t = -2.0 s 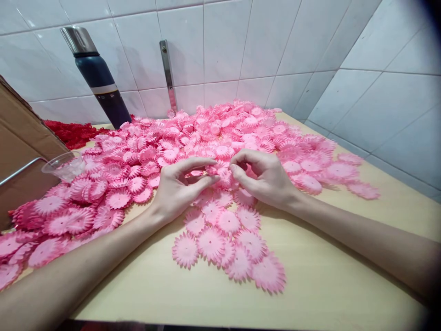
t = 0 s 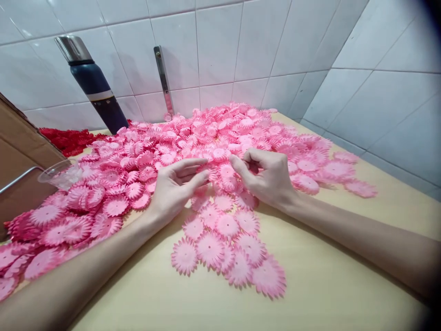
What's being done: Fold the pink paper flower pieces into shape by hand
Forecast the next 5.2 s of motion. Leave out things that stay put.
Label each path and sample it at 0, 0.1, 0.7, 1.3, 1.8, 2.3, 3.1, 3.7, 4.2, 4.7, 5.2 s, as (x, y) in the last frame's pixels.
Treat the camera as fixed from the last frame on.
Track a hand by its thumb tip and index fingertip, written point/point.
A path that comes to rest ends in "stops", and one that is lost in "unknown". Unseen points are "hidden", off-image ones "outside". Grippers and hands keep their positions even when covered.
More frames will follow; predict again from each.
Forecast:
pink paper flower piece: (226, 174) (225, 173) (220, 176) (217, 174) (216, 173) (216, 175) (214, 173) (214, 175) (213, 177) stops
left hand: (211, 174)/(206, 160) (218, 182)/(212, 160) (219, 185)/(221, 168) (215, 184)/(214, 165) (216, 184)/(216, 165) (217, 184)/(217, 167) (212, 175)/(211, 164) (214, 177)/(213, 166) (205, 175)/(203, 176) (210, 174)/(200, 167) (217, 187)/(214, 177)
right hand: (234, 158)/(251, 174) (228, 160)/(248, 173) (226, 181)/(220, 180) (225, 175)/(220, 179) (222, 177)/(217, 181) (223, 177)/(219, 181) (223, 175)/(220, 176) (222, 184)/(221, 188) (227, 184)/(229, 186) (227, 182)/(226, 185) (219, 186)/(224, 190)

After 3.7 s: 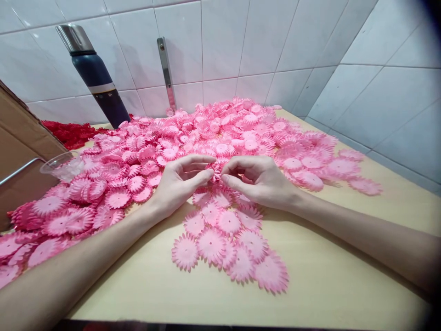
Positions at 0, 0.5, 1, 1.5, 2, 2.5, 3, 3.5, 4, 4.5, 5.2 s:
pink paper flower piece: (216, 171) (215, 173) (215, 173) (217, 175) (216, 174) (219, 161) (217, 168) (215, 164) (221, 161) (228, 164) (219, 170)
left hand: (216, 173)/(216, 162) (207, 171)/(206, 171) (213, 169)/(202, 163) (219, 183)/(217, 172) (216, 174)/(209, 167) (207, 164)/(200, 155) (218, 177)/(214, 164) (211, 167)/(208, 159) (213, 169)/(212, 159) (220, 183)/(219, 158) (221, 183)/(222, 160)
right hand: (224, 180)/(223, 184) (229, 180)/(231, 182) (229, 178)/(228, 181) (222, 182)/(227, 186) (225, 177)/(234, 187) (235, 157)/(254, 168) (222, 168)/(229, 173) (222, 179)/(218, 173) (229, 171)/(226, 166) (234, 149)/(237, 166) (225, 172)/(219, 173)

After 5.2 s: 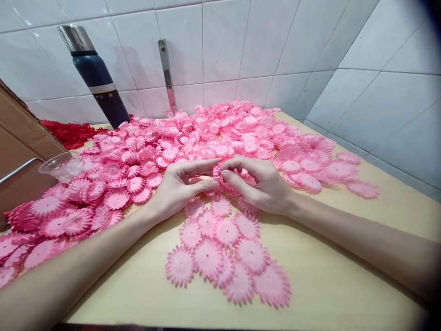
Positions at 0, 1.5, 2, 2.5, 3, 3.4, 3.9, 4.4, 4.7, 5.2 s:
left hand: (221, 187)/(222, 163) (220, 179)/(216, 166) (220, 184)/(223, 170) (218, 179)/(210, 172) (212, 180)/(204, 167) (220, 187)/(211, 174) (210, 183)/(209, 174) (219, 183)/(222, 175) (219, 183)/(219, 176) (219, 183)/(217, 173)
right hand: (225, 175)/(220, 176) (229, 174)/(227, 177) (223, 175)/(221, 179) (225, 178)/(224, 182) (222, 185)/(221, 188) (222, 178)/(222, 181) (226, 175)/(232, 170) (222, 180)/(224, 169) (222, 180)/(221, 170) (223, 182)/(221, 172)

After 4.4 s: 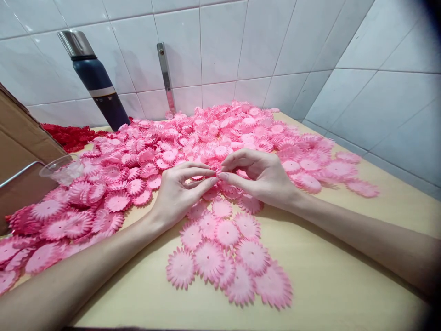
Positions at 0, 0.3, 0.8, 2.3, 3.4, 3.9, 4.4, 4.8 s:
left hand: (219, 184)/(221, 176) (219, 184)/(219, 177) (219, 184)/(216, 174) (219, 185)/(216, 179) (202, 180)/(214, 177) (214, 184)/(219, 170) (208, 186)/(216, 164) (206, 177)/(203, 162)
right hand: (222, 181)/(223, 170) (222, 181)/(220, 171) (223, 183)/(221, 173) (223, 188)/(226, 175) (233, 173)/(230, 176) (224, 178)/(227, 176) (226, 179)/(228, 185) (232, 174)/(238, 180)

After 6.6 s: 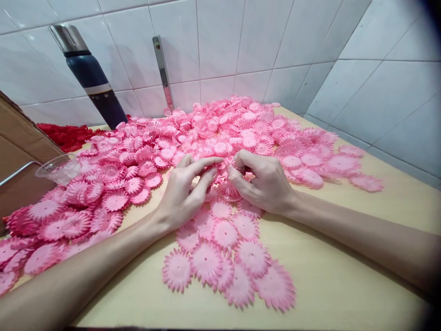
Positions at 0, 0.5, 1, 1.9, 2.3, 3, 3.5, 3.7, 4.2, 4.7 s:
left hand: (215, 171)/(226, 162) (213, 168)/(223, 157) (202, 164)/(212, 157) (212, 169)/(204, 138) (217, 178)/(214, 159) (216, 178)/(214, 160) (217, 179)/(215, 161) (218, 180)/(215, 162) (219, 180)/(216, 164) (208, 171)/(210, 165)

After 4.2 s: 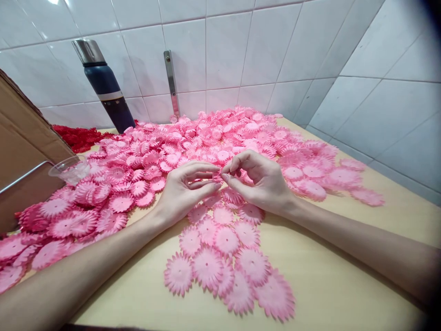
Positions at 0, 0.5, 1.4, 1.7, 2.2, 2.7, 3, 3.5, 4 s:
left hand: (222, 188)/(220, 172) (212, 178)/(214, 173) (219, 182)/(217, 182) (217, 180)/(217, 183) (218, 183)/(220, 185) (219, 184)/(220, 186) (217, 184)/(218, 188) (202, 171)/(202, 176) (213, 181)/(214, 184)
right hand: (226, 180)/(231, 174) (231, 177)/(221, 181) (222, 184)/(221, 172) (222, 184)/(223, 175) (221, 182)/(224, 173) (222, 185)/(224, 175) (223, 185)/(224, 175) (233, 168)/(235, 169) (220, 185)/(222, 184)

